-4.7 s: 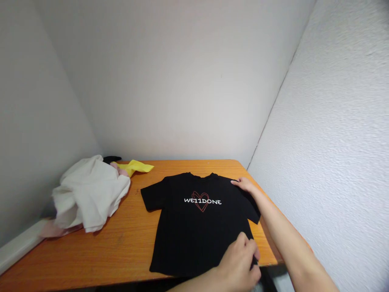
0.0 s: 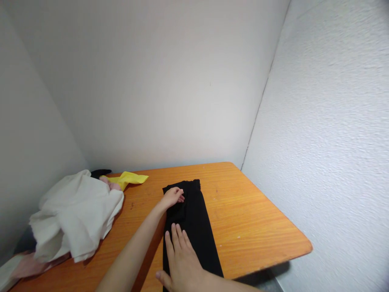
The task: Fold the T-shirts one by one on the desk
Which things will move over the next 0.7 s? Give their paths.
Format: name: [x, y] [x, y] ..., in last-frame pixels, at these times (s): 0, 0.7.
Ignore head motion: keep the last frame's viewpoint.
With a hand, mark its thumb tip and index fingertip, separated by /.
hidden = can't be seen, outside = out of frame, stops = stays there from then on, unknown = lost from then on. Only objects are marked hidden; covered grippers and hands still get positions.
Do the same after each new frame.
left hand: [185, 189]/[186, 195] [185, 210]/[186, 198]
right hand: [153, 275]/[166, 233] outside/[167, 253]

